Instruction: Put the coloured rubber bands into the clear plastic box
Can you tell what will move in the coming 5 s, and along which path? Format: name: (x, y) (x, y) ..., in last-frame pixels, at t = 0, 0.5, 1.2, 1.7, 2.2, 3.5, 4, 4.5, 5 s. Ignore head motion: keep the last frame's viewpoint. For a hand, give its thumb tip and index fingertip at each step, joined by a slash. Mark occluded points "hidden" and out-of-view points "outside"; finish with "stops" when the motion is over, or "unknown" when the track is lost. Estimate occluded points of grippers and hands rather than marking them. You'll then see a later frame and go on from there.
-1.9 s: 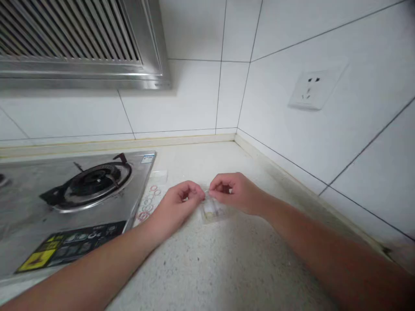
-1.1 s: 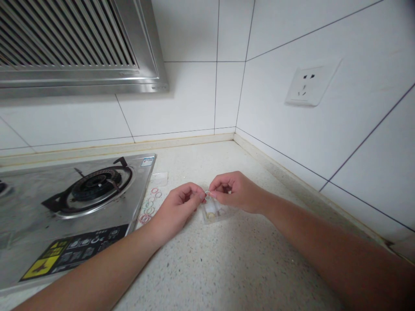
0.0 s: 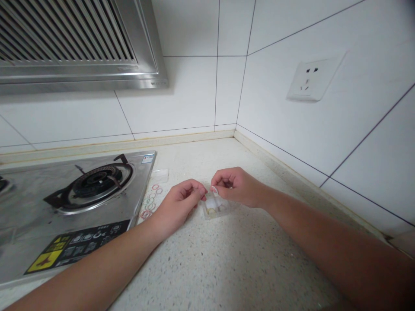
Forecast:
left hand: (207, 188)/(205, 198) (213, 199)/(206, 197) (211, 195)/(205, 196) (210, 189)/(206, 194) (208, 189)/(206, 193) stops

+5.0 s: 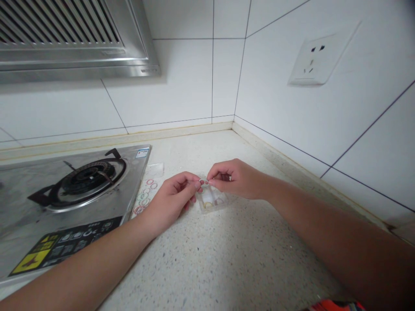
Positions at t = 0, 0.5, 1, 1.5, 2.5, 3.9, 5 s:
right hand: (210, 184)/(210, 187) (210, 185)/(210, 187) (210, 185)/(210, 188) (211, 186)/(210, 187) (209, 190)/(212, 189) (208, 192)/(213, 190) (209, 188)/(210, 188)

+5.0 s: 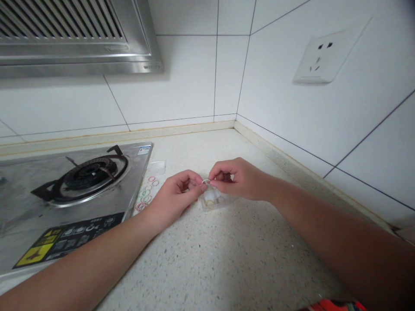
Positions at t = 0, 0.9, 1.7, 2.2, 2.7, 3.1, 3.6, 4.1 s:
left hand: (209, 184)/(203, 187) (206, 181)/(207, 186) (199, 185)/(204, 184) (198, 187)/(204, 185) (193, 186)/(200, 184) (159, 168)/(164, 166) (150, 180)/(153, 181) (154, 180)/(152, 179)
right hand: (211, 186)/(212, 186) (212, 180)/(209, 178) (215, 174)/(212, 173) (214, 176)/(212, 174) (218, 178)/(213, 177) (221, 175)/(216, 174) stops

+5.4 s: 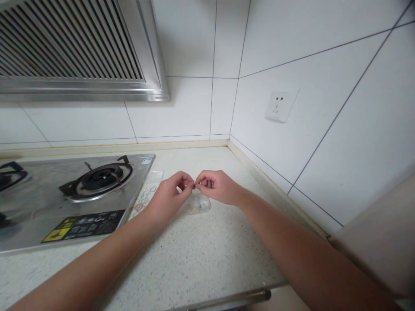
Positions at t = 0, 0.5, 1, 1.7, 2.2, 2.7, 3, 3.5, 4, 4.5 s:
pink rubber band: (195, 185) (200, 173) (210, 160) (208, 169) (210, 169) (211, 167) (210, 168) (211, 169) (213, 165) (209, 165)
left hand: (193, 185)/(194, 186) (199, 175)/(200, 173) (193, 176)/(195, 181) stops
right hand: (197, 188)/(197, 188) (201, 173)/(202, 175) (210, 160)/(208, 163) (206, 169)/(203, 172) (207, 169)/(205, 173) (209, 167)/(208, 172) (209, 170)/(207, 173) (208, 168)/(207, 174) (211, 165)/(210, 169) (210, 165)/(210, 171)

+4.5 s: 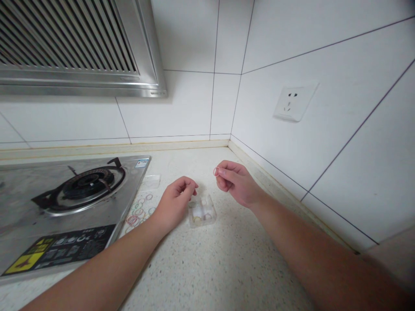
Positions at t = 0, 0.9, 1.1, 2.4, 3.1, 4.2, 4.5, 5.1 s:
pink rubber band: (216, 171) (219, 171) (219, 168) (208, 174) (204, 201) stops
left hand: (196, 184)/(196, 190) (196, 184)/(196, 190) (196, 184)/(197, 189) (195, 183)/(197, 189) (196, 183)/(197, 189) (156, 179)/(154, 178) (148, 198)/(149, 193) (145, 203)/(147, 202)
right hand: (216, 170)/(217, 177) (215, 169)/(211, 175) (216, 167)/(212, 173) (208, 174)/(207, 180) (206, 199)/(206, 202) (207, 193)/(205, 195) stops

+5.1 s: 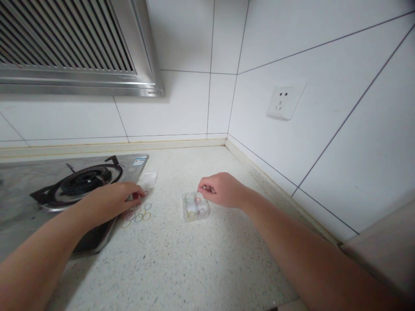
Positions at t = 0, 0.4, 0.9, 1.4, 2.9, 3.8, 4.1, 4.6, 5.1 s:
pale pink rubber band: hidden hidden (143, 196) (142, 195) (194, 179) (191, 182) stops
left hand: (141, 199)/(144, 198) (142, 199)/(145, 195) (141, 198)/(143, 199) (141, 197)/(141, 199) (193, 181)/(193, 183) (191, 183)/(192, 183) (192, 185)/(193, 184) (193, 185)/(193, 189) (193, 186)/(193, 191)
right hand: (202, 190)/(201, 193) (202, 191)/(201, 194) (201, 192)/(201, 195) (201, 194)/(201, 196) (198, 182)/(199, 185) (195, 188)/(198, 189) (196, 185)/(199, 188) stops

